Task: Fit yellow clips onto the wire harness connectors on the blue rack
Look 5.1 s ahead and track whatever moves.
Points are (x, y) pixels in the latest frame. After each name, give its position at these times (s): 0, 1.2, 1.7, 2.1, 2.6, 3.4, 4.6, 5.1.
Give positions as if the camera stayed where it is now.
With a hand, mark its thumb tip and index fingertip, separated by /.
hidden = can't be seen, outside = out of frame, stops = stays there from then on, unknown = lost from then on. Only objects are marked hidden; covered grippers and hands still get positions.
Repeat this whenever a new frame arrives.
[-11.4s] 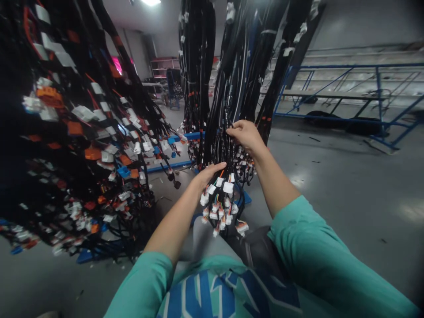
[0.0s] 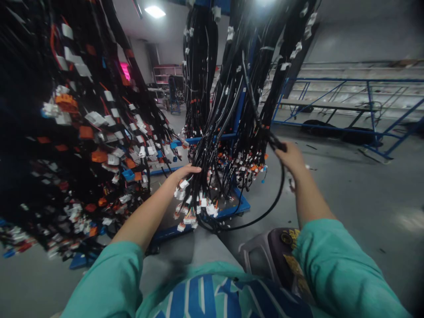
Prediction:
black wire harness bunch with white connectors: (201, 181) (223, 179) (228, 169) (235, 168) (227, 176) (209, 139) (199, 171) (173, 182)
thick black wire harness bunch: hidden hidden hidden hidden hidden (252, 161) (265, 155) (257, 151)
left hand: (201, 171)/(209, 168) (223, 184)/(220, 181) (236, 146)/(234, 148) (223, 132)/(237, 146) unknown
right hand: (278, 152)/(279, 147) (221, 165)/(221, 159) (236, 153)/(239, 151) (235, 162)/(229, 168) (213, 197)/(215, 190) (244, 164)/(245, 162) (262, 153)/(264, 152) (254, 153)/(258, 152)

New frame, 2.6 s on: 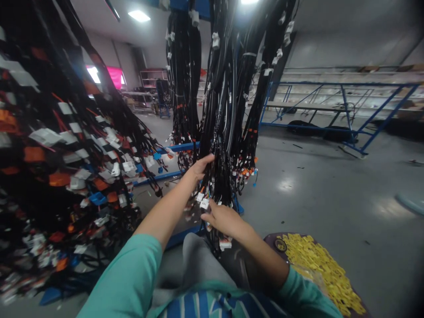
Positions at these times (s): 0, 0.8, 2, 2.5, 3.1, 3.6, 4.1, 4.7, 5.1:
black wire harness bunch with white connectors: (215, 190) (195, 150) (184, 188) (151, 207) (169, 209) (184, 209) (183, 223) (186, 223) (206, 222)
thick black wire harness bunch: hidden (239, 178) (254, 163) (246, 158) (229, 164) (220, 177) (220, 177) (220, 177) hidden
right hand: (201, 215)/(203, 206) (232, 176)/(233, 173) (251, 160)/(253, 159) (244, 160)/(247, 159) (227, 171)/(229, 168) (202, 189)/(202, 186) (186, 226)/(194, 224) (192, 224)/(196, 216) unknown

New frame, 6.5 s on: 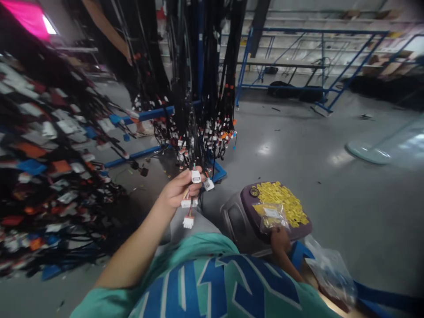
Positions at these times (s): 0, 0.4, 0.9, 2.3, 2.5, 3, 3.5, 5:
black wire harness bunch with white connectors: (193, 181) (190, 180) (186, 178) (186, 180) (185, 180) (184, 182) (136, 184) (144, 137)
small yellow clip: hidden hidden (249, 181) (196, 176) (195, 176) (195, 179) hidden hidden
left hand: (197, 175)/(199, 171) (195, 176)/(195, 171) (193, 174)/(193, 169) (195, 175)/(195, 172) (195, 175)/(195, 172) (194, 180)/(194, 176) (144, 188)/(154, 184) (156, 117)/(156, 121)

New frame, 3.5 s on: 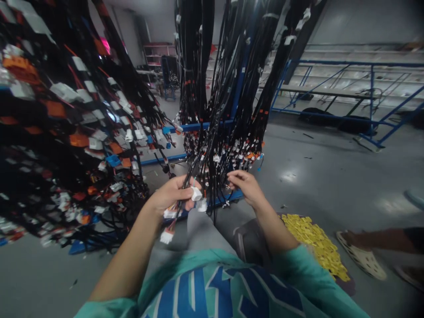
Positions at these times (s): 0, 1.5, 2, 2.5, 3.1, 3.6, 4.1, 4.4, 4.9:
black wire harness bunch with white connectors: (187, 187) (198, 150) (190, 149) (178, 137) (193, 147) (200, 149) (248, 149) (273, 142) (284, 136)
thick black wire harness bunch: hidden hidden hidden hidden hidden hidden hidden (221, 122) (217, 114)
left hand: (196, 193)/(198, 190) (211, 135)/(211, 139) (206, 136)/(204, 135) (195, 138)/(212, 131) (200, 142)/(210, 137) (209, 143)/(215, 140) (246, 158)/(242, 159) (230, 125)/(220, 119) (218, 113)/(218, 110)
right hand: (227, 177)/(226, 177) (226, 148)/(228, 144) (237, 147)/(238, 144) (242, 140)/(249, 134) (212, 150)/(206, 148) (212, 149)/(209, 154) (247, 128)/(246, 123) (269, 122)/(267, 118) (278, 126)/(276, 122)

